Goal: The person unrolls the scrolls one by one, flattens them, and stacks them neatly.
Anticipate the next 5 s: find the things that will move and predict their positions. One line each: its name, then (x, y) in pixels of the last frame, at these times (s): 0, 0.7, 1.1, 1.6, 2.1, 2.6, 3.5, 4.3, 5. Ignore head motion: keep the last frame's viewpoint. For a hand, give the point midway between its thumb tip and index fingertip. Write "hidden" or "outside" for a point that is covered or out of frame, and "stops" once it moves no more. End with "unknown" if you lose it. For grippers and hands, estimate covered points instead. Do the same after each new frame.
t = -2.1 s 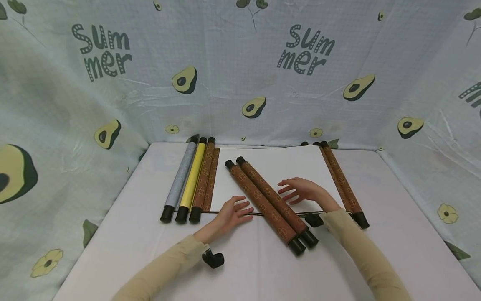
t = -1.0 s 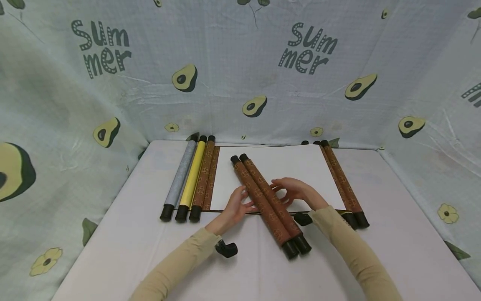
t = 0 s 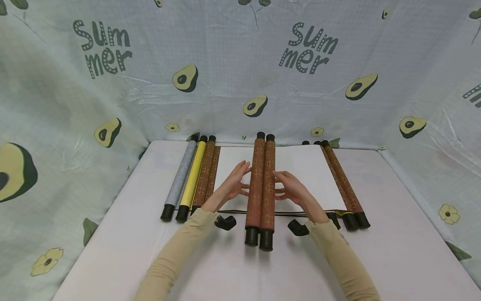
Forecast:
left hand: (244, 162) (255, 175) (253, 174) (251, 174) (248, 174) (245, 174) (247, 177) (244, 178) (242, 174)
right hand: (270, 173) (265, 182) (267, 181) (268, 181) (272, 179) (275, 175) (270, 178) (278, 182) (283, 179)

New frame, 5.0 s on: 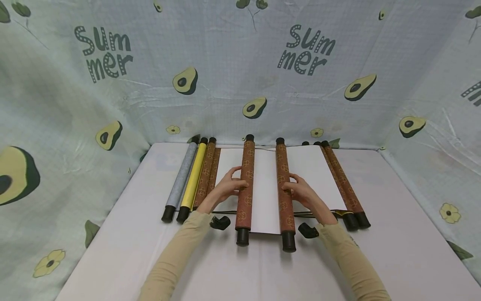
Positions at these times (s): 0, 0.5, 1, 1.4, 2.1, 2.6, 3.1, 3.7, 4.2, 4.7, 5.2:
right hand: (282, 179) (282, 174) (276, 179) (278, 179) (282, 178) (281, 180) (282, 181) (288, 181) (289, 182) (294, 181) (294, 184)

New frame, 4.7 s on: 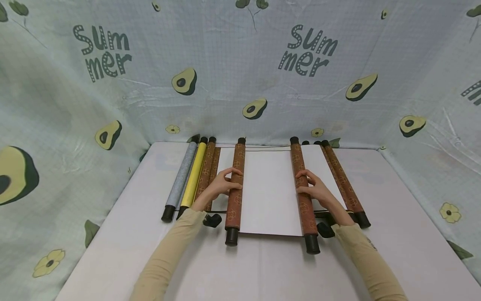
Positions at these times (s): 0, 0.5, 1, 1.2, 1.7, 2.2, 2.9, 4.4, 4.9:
left hand: (239, 180) (240, 182) (237, 181) (237, 181) (237, 182) (234, 182) (237, 181) (230, 184) (229, 183)
right hand: (294, 182) (294, 185) (296, 185) (298, 185) (301, 185) (303, 186) (307, 186) (318, 190) (319, 188)

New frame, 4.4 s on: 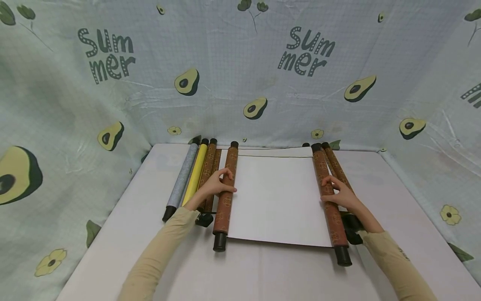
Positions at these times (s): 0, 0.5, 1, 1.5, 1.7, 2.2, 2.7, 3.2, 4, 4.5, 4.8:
left hand: (231, 185) (230, 184) (230, 184) (228, 182) (227, 182) (227, 184) (226, 183) (225, 181) (221, 182) stops
right hand: (318, 191) (320, 190) (320, 191) (325, 188) (327, 189) (328, 192) (331, 192) (336, 192) (341, 192) stops

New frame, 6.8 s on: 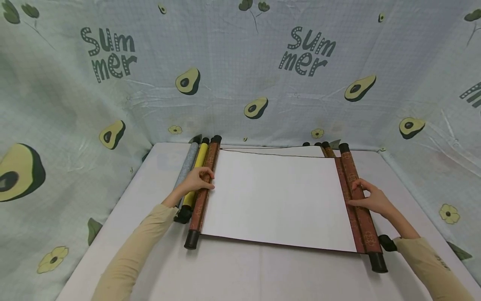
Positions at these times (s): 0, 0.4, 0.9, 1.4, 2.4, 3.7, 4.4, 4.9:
red-brown patterned scroll: (280, 196) (280, 196) (280, 196) (281, 198) (283, 198) (292, 187) (295, 177) (288, 173)
left hand: (211, 183) (209, 181) (207, 181) (208, 184) (204, 184) (208, 170) (217, 164) (212, 164)
right hand: (347, 195) (351, 194) (355, 195) (357, 197) (359, 194) (369, 182) (368, 170) (358, 167)

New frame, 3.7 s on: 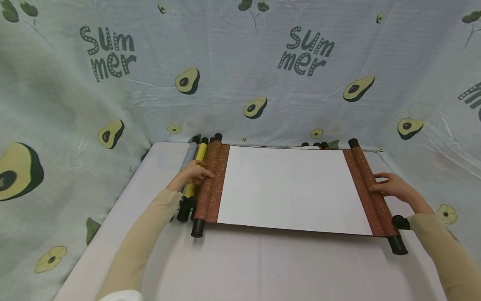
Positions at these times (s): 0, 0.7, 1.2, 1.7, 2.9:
red-brown patterned scroll: (291, 186) (294, 176) (287, 173) (284, 176) (285, 177)
left hand: (207, 169) (216, 164) (211, 163) (211, 164) (209, 191)
right hand: (367, 182) (367, 170) (356, 167) (351, 171) (359, 200)

